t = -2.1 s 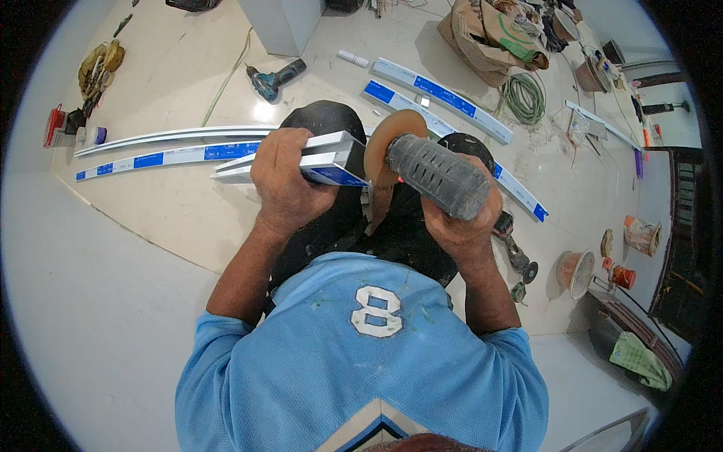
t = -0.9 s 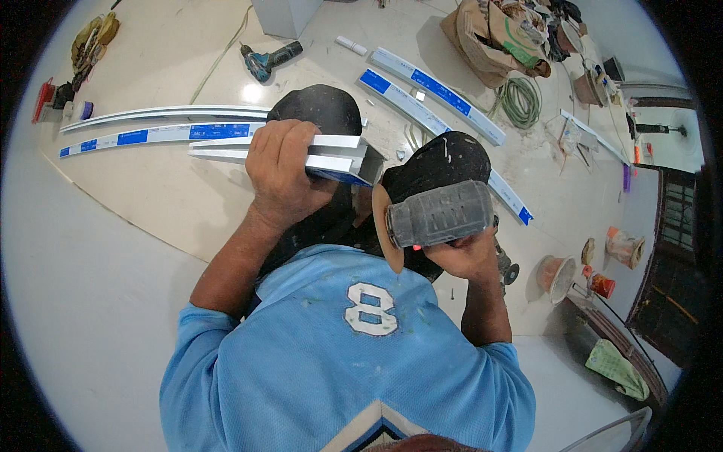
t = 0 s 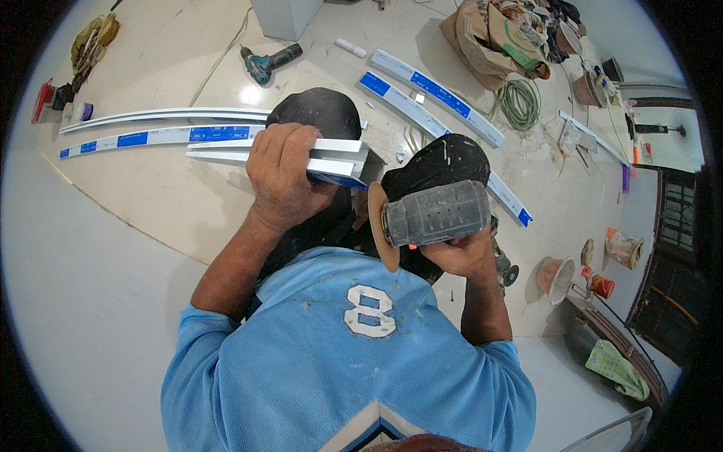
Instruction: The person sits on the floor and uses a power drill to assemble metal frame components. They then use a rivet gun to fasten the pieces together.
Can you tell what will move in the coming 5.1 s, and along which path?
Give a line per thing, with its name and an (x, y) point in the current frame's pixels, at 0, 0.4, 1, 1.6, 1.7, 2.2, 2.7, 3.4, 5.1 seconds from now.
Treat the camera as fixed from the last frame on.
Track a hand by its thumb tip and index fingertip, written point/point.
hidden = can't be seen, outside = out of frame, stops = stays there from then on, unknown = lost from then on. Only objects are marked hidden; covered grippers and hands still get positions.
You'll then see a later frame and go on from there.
small grey angle grinder: (429, 216) (431, 215) (427, 216) (426, 215) (426, 215) (424, 215) (422, 215) (416, 215) (405, 217)
right hand: (415, 250)/(415, 216) (419, 245)/(420, 218) (416, 243)/(420, 216) (411, 245)/(417, 210) (412, 244)/(417, 209) (411, 240)/(419, 204) (408, 240)/(417, 206) (406, 239)/(413, 202) (401, 238)/(410, 201)

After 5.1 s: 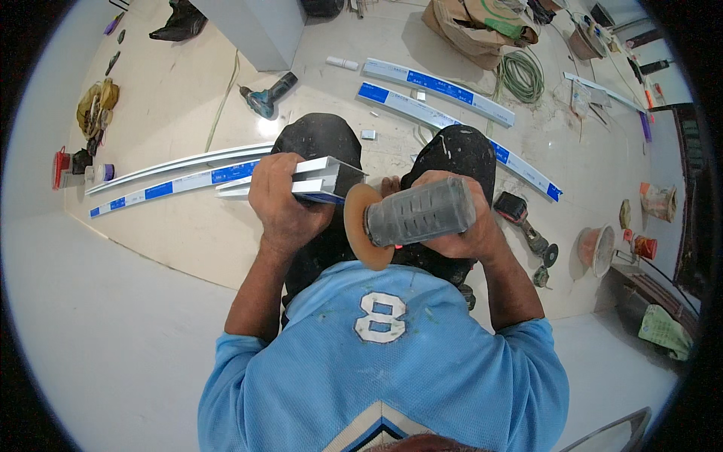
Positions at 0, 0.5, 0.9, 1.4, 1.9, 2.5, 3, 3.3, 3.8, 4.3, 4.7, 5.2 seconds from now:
short aluminium profile with blue film: (310, 181) (309, 175) (308, 175) (308, 176) (308, 175) (309, 174) (308, 175) (309, 174) (310, 174) (318, 174) (319, 175) (309, 165)
small grey angle grinder: (411, 215) (407, 210) (410, 206) (407, 211) (405, 211) (406, 209) (405, 209) (406, 207) (425, 201) (453, 177) (452, 178) (445, 159)
left hand: (332, 181)/(304, 157) (340, 177)/(304, 152) (337, 178)/(304, 152) (341, 178)/(304, 154) (343, 179)/(303, 154) (342, 179)/(303, 152) (343, 179)/(303, 153) (341, 179)/(304, 153) (330, 175)/(303, 150) (334, 172)/(309, 149) (338, 172)/(312, 150) (331, 166)/(307, 138)
right hand: (413, 236)/(413, 198) (408, 229)/(408, 191) (409, 228)/(409, 189) (407, 230)/(406, 193) (404, 228)/(405, 195) (405, 229)/(405, 192) (404, 225)/(403, 192) (405, 225)/(406, 190) (426, 235)/(420, 199) (438, 219)/(440, 163) (442, 219)/(441, 164) (438, 186)/(447, 160)

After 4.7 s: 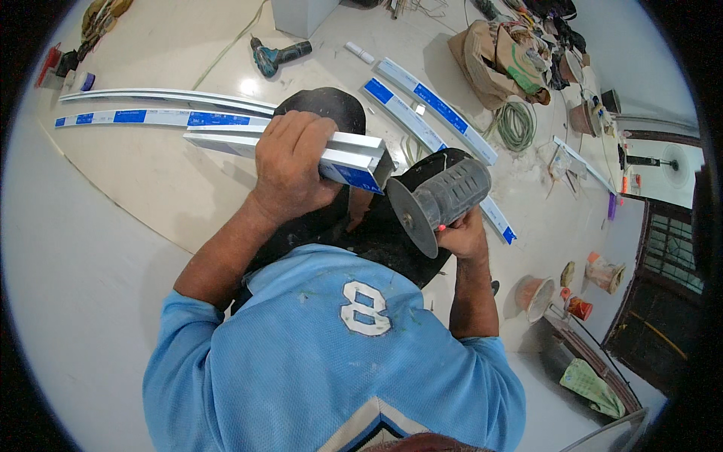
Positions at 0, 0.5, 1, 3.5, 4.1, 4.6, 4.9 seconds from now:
short aluminium profile with blue film: (328, 156) (321, 142) (321, 142) (316, 22) (398, 57) (405, 84) (398, 73)
small grey angle grinder: (441, 200) (449, 181) (438, 183) (450, 318) (445, 320) (447, 322) (456, 318)
left hand: (344, 159)/(335, 128) (340, 151)/(331, 115) (342, 152)/(333, 118) outside (394, 46)/(427, 5) (402, 91)/(425, 44) (392, 87)/(416, 34)
right hand: (420, 235)/(433, 184) (432, 204)/(450, 183) (429, 202)/(451, 178) (449, 312)/(445, 309) (443, 316)/(441, 315) (437, 315)/(436, 319) (439, 318)/(444, 329)

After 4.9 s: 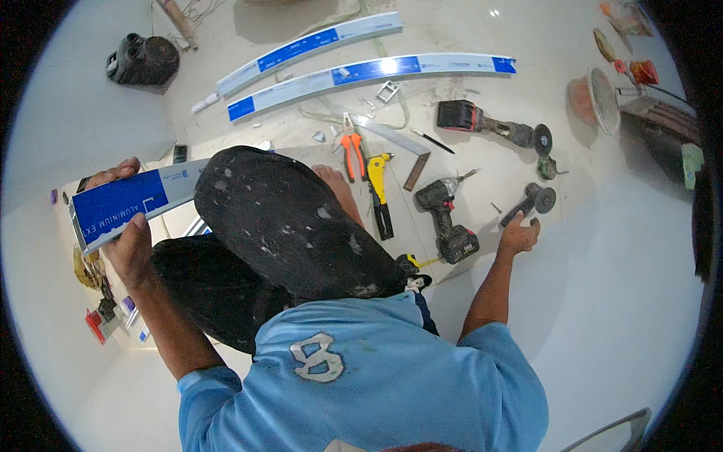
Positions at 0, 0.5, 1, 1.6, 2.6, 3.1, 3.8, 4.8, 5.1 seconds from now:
short aluminium profile with blue film: (136, 199) (121, 188) (107, 205) (147, 190) (167, 201) (157, 180) (177, 167) (177, 187) (183, 195)
small aluminium bracket: hidden (266, 140) (267, 140) (89, 192) (92, 248) (85, 237) (97, 232) (115, 228) (122, 230)
left hand: (139, 216)/(111, 172) (119, 210)/(90, 178) (121, 212)/(96, 190) (161, 215)/(144, 152) (132, 212)/(168, 132) (141, 186)/(151, 132) (207, 176)/(155, 139) (217, 181)/(144, 168) (223, 187)/(146, 173)
right hand: (516, 210)/(531, 216) (322, 135)/(321, 130) (277, 146)/(274, 133) (137, 171)/(114, 143) (126, 207)/(103, 199) (120, 200)/(93, 182) (149, 185)/(110, 183) (176, 192)/(147, 178) (159, 186)/(151, 154)

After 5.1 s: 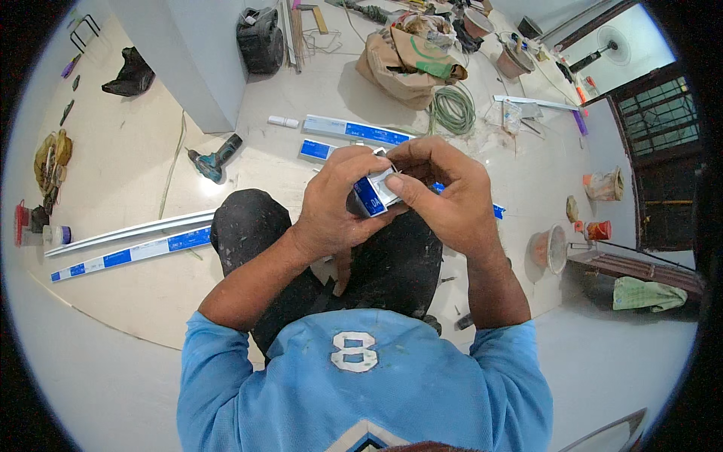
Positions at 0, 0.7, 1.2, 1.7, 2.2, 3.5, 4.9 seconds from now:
short aluminium profile with blue film: (372, 194) (369, 190) (365, 187) (362, 189) (376, 196) (408, 231) (398, 237)
small aluminium bracket: (385, 184) (381, 178) (376, 175) (375, 177) (390, 188) (434, 217) (425, 228)
left hand: (393, 209)/(386, 161) (394, 203)/(379, 150) (389, 201)/(368, 151) (390, 200)/(371, 160) (398, 212)/(378, 169) (421, 260)/(425, 224) (412, 245)/(432, 214)
right hand: (395, 179)/(398, 154) (406, 196)/(394, 175) (404, 220)/(392, 190) (405, 218)/(392, 190) (392, 221)/(404, 195) (437, 238)/(437, 197) (431, 237)/(433, 203)

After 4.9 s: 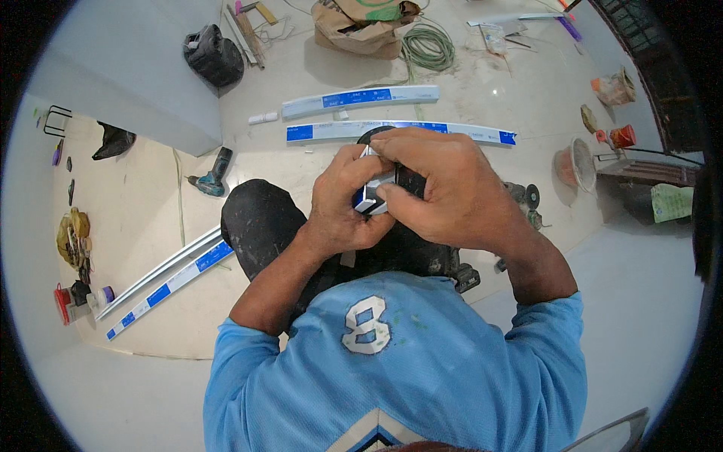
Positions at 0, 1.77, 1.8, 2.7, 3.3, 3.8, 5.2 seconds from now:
short aluminium profile with blue film: (367, 198) (290, 209) (289, 208) (292, 214) (306, 213) stops
black cordless impact drill: (465, 277) (447, 252) (447, 252) (479, 205) (458, 200) (447, 183) (430, 169)
left hand: (390, 201)/(391, 163) (304, 208)/(324, 170) (302, 208)/(322, 171) (318, 202)/(332, 163) (323, 198)/(334, 160) (326, 191)/(339, 149) (328, 189)/(341, 147)
right hand: (392, 189)/(383, 151) (443, 260)/(462, 250) (440, 262)/(459, 251) (454, 227)/(459, 199) (447, 228)/(426, 172) (443, 215)/(414, 164) (433, 187)/(401, 146)

